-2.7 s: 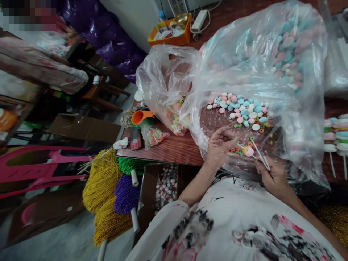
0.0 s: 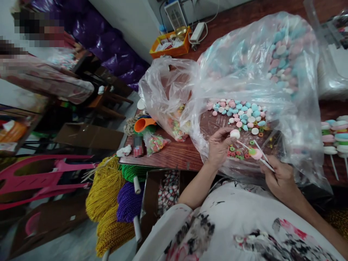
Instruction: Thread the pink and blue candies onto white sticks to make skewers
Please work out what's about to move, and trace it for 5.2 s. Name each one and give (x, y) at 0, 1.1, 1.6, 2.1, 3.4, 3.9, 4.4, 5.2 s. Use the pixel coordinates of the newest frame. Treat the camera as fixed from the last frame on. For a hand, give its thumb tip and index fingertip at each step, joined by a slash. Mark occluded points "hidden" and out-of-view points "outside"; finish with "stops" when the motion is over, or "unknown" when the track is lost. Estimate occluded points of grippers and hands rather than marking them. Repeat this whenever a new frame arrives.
white stick skewer with pink candy: (257, 154) (254, 157) (255, 156) (252, 155) hidden (274, 148) (274, 148) (267, 153)
bunch of spare white sticks: (265, 162) (264, 160) (265, 159) (265, 157) hidden (293, 156) (293, 156) (283, 156)
green candy ring: (252, 152) (251, 154) (251, 153) (248, 151) hidden (272, 144) (272, 144) (265, 150)
pink and white round candy: (235, 134) (239, 136) (239, 140) (237, 136) hidden (270, 138) (269, 138) (261, 145)
left hand: (238, 139)/(232, 131) (240, 144)/(242, 141) (239, 149)/(243, 147) (238, 141)/(241, 132) (232, 144)/(233, 146) (231, 147)/(233, 148) (229, 151)/(233, 149) (249, 139)/(245, 133)
right hand: (264, 166)/(257, 161) (261, 169)/(256, 169) (260, 168)/(256, 170) (257, 166)/(252, 166) unknown

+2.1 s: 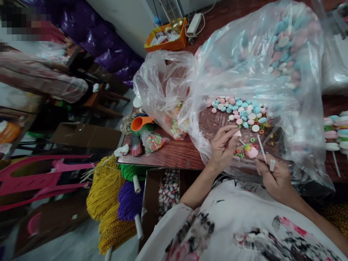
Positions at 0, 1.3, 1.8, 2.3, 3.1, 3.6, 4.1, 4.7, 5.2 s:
white stick skewer with pink candy: (252, 153) hidden (275, 145) (275, 144) (268, 150) (260, 153) (264, 154) (282, 145) (282, 147)
bunch of spare white sticks: (266, 154) hidden (294, 152) (294, 152) (284, 153) (270, 164) (279, 159) (304, 155) (306, 159)
green candy ring: (249, 149) hidden (272, 141) (272, 141) (265, 147) (256, 150) hidden hidden hidden
pink and white round candy: (238, 133) hidden (270, 135) (270, 135) (261, 142) (252, 146) (259, 148) (279, 138) (279, 139)
green candy ring: hidden hidden hidden hidden (246, 133) (243, 140) (259, 137) (277, 133) (276, 135)
blue and white round candy: hidden hidden hidden hidden hidden hidden hidden (249, 124) (256, 133)
left hand: (238, 139)/(241, 130) (231, 141)/(233, 143) (230, 144)/(233, 146) (229, 148)/(233, 147) (250, 137)/(246, 130) (242, 145)/(244, 142) (263, 147)/(259, 147) (249, 127)/(251, 126) (255, 135)/(258, 135)

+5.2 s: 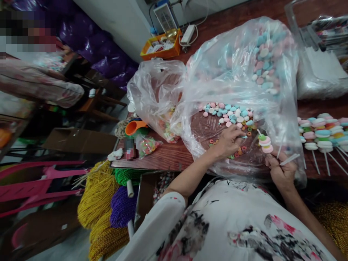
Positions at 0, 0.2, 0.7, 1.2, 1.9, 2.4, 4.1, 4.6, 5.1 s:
white stick skewer with pink candy: (267, 149) (255, 154) (249, 154) (243, 158) (244, 156) (244, 155) hidden hidden hidden
bunch of spare white sticks: (288, 159) (265, 158) (256, 160) (250, 166) (256, 157) (253, 155) hidden (268, 147) (269, 150)
pink and white round candy: (264, 141) (249, 148) (243, 148) (238, 151) (240, 149) (240, 149) hidden hidden hidden
green candy ring: (262, 137) (245, 145) (239, 145) (235, 147) (237, 145) (237, 146) hidden hidden hidden
blue and white round candy: (243, 136) (232, 135) (228, 138) (229, 141) (231, 142) (233, 143) hidden hidden hidden
left hand: (242, 137)/(245, 137) (235, 138)/(232, 126) (230, 143)/(227, 134) (228, 146)/(234, 141) (233, 148)/(234, 138) (233, 146)/(234, 136) (220, 126)/(221, 126) (227, 127)/(228, 128) (230, 129)/(235, 124)
right hand: (268, 157)/(265, 154) (259, 164)/(255, 163) (256, 164)/(253, 168) (249, 168)/(245, 170) (248, 166)/(244, 166) (249, 164)/(248, 167) unknown

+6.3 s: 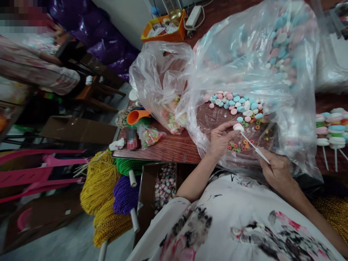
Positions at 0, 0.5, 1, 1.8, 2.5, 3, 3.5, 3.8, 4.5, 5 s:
bunch of spare white sticks: (262, 155) (264, 156) (267, 156) (276, 145) (284, 144) (280, 147) (279, 147) (284, 148) (292, 150) (293, 149)
white stick skewer: (249, 142) (250, 143) (251, 143) (262, 134) (265, 129) (263, 136) (262, 135) (264, 135) (272, 136) (271, 135)
pink and white round candy: (238, 128) (239, 129) (242, 127) (248, 118) (268, 132) (267, 141) (266, 140) (268, 140) (274, 140) (273, 140)
left hand: (241, 132)/(237, 123) (240, 132)/(238, 125) (240, 132)/(244, 127) (253, 123)/(254, 114) (255, 134)/(261, 129) (244, 147)/(244, 149) (239, 141)/(241, 142) (242, 140)/(244, 141) (239, 124)/(241, 126) (241, 123)/(243, 125)
right hand: (261, 159)/(251, 148) (260, 159)/(250, 149) (259, 157)/(250, 149) (271, 147)/(261, 137) (268, 142)/(262, 142) (267, 149)/(265, 152) (267, 150)/(266, 154) (269, 149)/(265, 152) (271, 149)/(268, 155) (271, 150)/(268, 155)

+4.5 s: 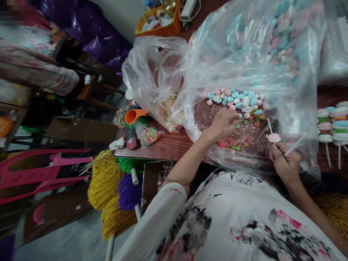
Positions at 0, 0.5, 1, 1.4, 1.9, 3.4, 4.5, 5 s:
bunch of spare white sticks: (293, 147) (293, 147) (291, 148) (270, 150) (256, 151) (273, 146) (265, 139) (263, 150)
white stick skewer: (272, 133) (271, 132) (269, 134) (252, 138) (248, 141) (260, 134) (253, 128) (253, 139)
pink and white round candy: (274, 138) (273, 137) (272, 138) (256, 141) (252, 142) (264, 139) (257, 132) (259, 142)
yellow-orange candy ring: hidden hidden hidden (240, 124) (238, 137) (260, 135) (254, 128) (253, 139)
blue and pink round candy: hidden hidden hidden hidden hidden (227, 112) (237, 114) (236, 127)
left hand: (238, 121)/(240, 123) (240, 120)/(242, 122) (242, 125)/(249, 123) (241, 128)/(238, 123) (237, 136)/(238, 133) (227, 113)/(229, 111) (243, 119)/(240, 111) (242, 132)/(241, 124)
right hand: (271, 147)/(268, 152) (271, 147)/(268, 152) (270, 148)/(267, 155) (262, 153)/(257, 154) (263, 155)/(251, 146) (264, 146)/(262, 149) (259, 140)/(257, 144) (268, 154)/(255, 147)

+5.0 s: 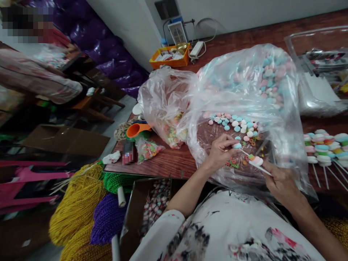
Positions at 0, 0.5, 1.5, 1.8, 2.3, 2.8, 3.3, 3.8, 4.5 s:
bunch of spare white sticks: (261, 169) (260, 170) (279, 165) (285, 163) (265, 168) (269, 167) (299, 169) (269, 177) (264, 182)
white stick skewer: (252, 157) (249, 159) (262, 152) (270, 151) (250, 157) (249, 157) (270, 156) (255, 166) (252, 170)
pink and white round candy: (257, 161) (252, 162) (265, 158) (272, 156) (254, 162) (252, 162) (271, 161) (258, 171) (256, 173)
yellow-orange candy ring: (252, 157) (247, 158) (265, 154) (271, 153) (251, 158) (249, 158) (270, 157) (255, 167) (252, 170)
blue and pink round candy: (237, 146) (240, 148) (263, 150) (269, 147) (247, 154) (246, 153) (268, 152) (251, 163) (248, 167)
orange candy ring: hidden hidden hidden hidden (240, 145) (240, 146) (266, 142) (246, 157) (245, 164)
left hand: (242, 150)/(241, 144) (240, 150)/(243, 148) (257, 155)/(263, 147) (250, 147)/(253, 148) (240, 147)/(237, 144) (240, 153)/(237, 147) (239, 153)/(241, 154) (247, 159)/(243, 156) (249, 170)/(245, 164)
right hand: (266, 172)/(254, 166) (256, 170)/(248, 168) (265, 163)/(260, 169) (271, 161)/(268, 169) (257, 169)/(258, 178) (253, 169)/(255, 179) (270, 166)/(268, 172) (261, 177)/(263, 186) (261, 180)/(258, 185)

